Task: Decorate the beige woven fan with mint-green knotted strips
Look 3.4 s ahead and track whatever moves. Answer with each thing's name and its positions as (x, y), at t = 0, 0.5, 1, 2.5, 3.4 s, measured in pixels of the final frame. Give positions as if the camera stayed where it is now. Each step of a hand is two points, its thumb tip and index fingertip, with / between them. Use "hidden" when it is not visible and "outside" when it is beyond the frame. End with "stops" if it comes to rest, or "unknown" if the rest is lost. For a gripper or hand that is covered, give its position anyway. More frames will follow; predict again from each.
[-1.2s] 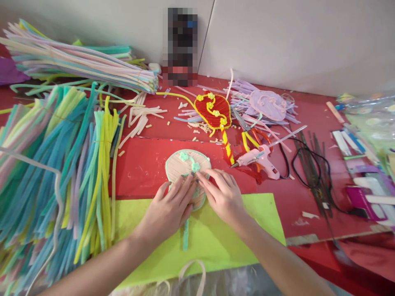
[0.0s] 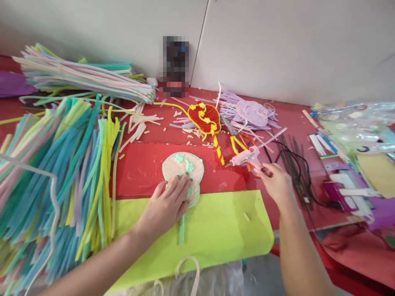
pink hot glue gun: (249, 157) (271, 158) (254, 156) stops
right hand: (255, 168)/(257, 166) (271, 173)/(272, 174) (258, 169)/(262, 167) (188, 167)/(187, 166) (175, 156)/(179, 158)

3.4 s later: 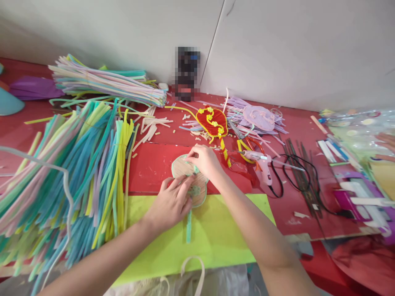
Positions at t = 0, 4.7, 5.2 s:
beige woven fan with mint-green decorations: (190, 180) (190, 180) (192, 170)
left hand: (189, 196)/(194, 179) (189, 186)/(214, 183) (177, 153)/(177, 152)
right hand: (184, 156)/(188, 159) (207, 154)/(204, 152) (209, 154)/(208, 152)

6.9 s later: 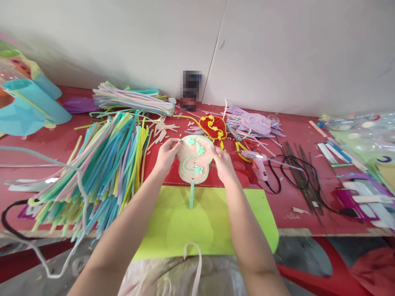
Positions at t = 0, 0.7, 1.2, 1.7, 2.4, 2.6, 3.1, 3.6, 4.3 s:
beige woven fan with mint-green decorations: (195, 159) (206, 153) (205, 154) (189, 141) (184, 131) (183, 131) (203, 152) (196, 164) (194, 163)
left hand: (182, 143)/(182, 142) (196, 153)/(196, 152) (197, 153)/(197, 150) (185, 144)/(183, 139) (174, 137)/(180, 136) (174, 138)/(178, 135) (192, 148)/(195, 148) (185, 163)/(184, 151) (199, 174)/(198, 162)
right hand: (211, 147)/(205, 146) (216, 146)/(215, 141) (213, 146)/(212, 142) (207, 150)/(201, 148) (193, 158)/(193, 158) (193, 158)/(193, 157) (216, 147)/(213, 143) (206, 156)/(204, 158) (206, 161)/(200, 156)

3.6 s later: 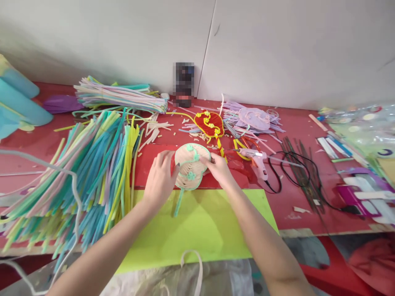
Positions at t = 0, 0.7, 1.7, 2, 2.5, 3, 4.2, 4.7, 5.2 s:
left hand: (179, 166)/(178, 153) (194, 176)/(193, 163) (196, 174)/(195, 167) (195, 175)/(195, 165) (194, 175)/(195, 164) (194, 175)/(196, 163) (181, 164)/(186, 160) (186, 168)/(189, 162) (188, 171)/(191, 163)
right hand: (202, 157)/(200, 158) (202, 162)/(195, 156) (202, 162)/(195, 157) (204, 163)/(195, 158) (204, 163)/(194, 158) (204, 163)/(195, 158) (205, 166)/(194, 159) stops

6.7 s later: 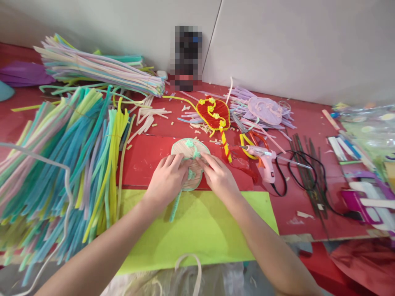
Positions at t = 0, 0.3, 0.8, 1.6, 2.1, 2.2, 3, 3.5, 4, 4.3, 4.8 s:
beige woven fan with mint-green decorations: (189, 164) (189, 164) (189, 164) (189, 164) (189, 164) (189, 164) (193, 171) (179, 148) (180, 169) stops
pink hot glue gun: (265, 157) (265, 157) (265, 157) (265, 157) (265, 157) (265, 157) (267, 158) (292, 158) (273, 160) (240, 173) (233, 175)
left hand: (187, 170)/(192, 162) (187, 171)/(192, 161) (182, 164)/(186, 159) (176, 161)/(175, 158) (177, 149)/(171, 138) (182, 147)/(175, 136) (189, 155)/(185, 150) (160, 155)/(159, 153) (160, 191)/(155, 196) (160, 188)/(162, 186) (181, 194)/(189, 165)
right hand: (206, 169)/(195, 159) (207, 169)/(195, 159) (205, 170)/(196, 159) (194, 174)/(188, 168) (234, 174)/(231, 165) (246, 177)/(244, 168) (266, 163)/(266, 166) (291, 167)/(287, 166) (259, 171)/(273, 170) (230, 187)/(246, 180) (224, 189)/(238, 182)

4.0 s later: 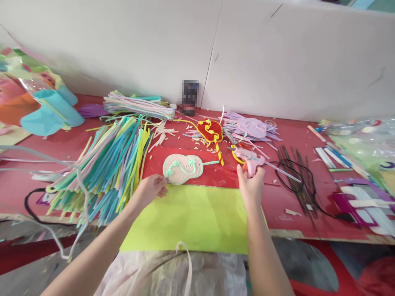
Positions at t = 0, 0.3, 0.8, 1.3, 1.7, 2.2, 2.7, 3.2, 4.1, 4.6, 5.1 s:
pink hot glue gun: (249, 160) (227, 169) (222, 173) (221, 167) (219, 172) (215, 172) (213, 174) (212, 177) (212, 176) (214, 177) (219, 177)
left hand: (169, 179)/(166, 183) (169, 174)/(170, 175) (184, 185)/(189, 163) (181, 177)/(185, 160) (190, 166)/(189, 167) stops
right hand: (238, 166)/(251, 167) (219, 178)/(231, 176) (215, 182)/(227, 178) (215, 178)/(225, 174) (214, 181)/(225, 176) (211, 182)/(220, 177) (209, 184)/(217, 180) (207, 187)/(217, 184) (209, 187)/(216, 184) (209, 186)/(218, 184) (212, 185)/(223, 184)

